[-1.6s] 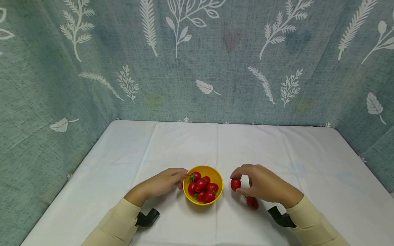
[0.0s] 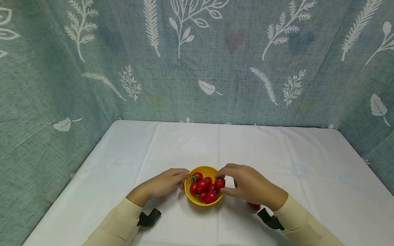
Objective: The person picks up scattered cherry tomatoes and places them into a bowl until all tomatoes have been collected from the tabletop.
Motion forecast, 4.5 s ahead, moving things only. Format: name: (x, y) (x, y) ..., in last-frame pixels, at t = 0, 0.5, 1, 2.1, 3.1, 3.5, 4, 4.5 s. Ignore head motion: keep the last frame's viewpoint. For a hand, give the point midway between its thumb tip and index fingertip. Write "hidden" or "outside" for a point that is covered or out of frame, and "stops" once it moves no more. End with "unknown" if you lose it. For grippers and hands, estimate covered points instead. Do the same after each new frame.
right hand: (210, 185) (206, 186) (204, 186) (223, 184) (242, 201) (243, 205) stops

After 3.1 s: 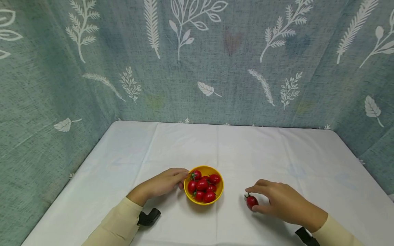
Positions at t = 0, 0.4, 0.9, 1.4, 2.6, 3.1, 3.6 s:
red cherry tomato: (252, 202) (252, 202) (252, 203) (251, 204) (246, 191) (233, 186) hidden
right hand: (241, 200) (242, 204) (241, 205) (240, 205) (235, 193) (223, 188) unknown

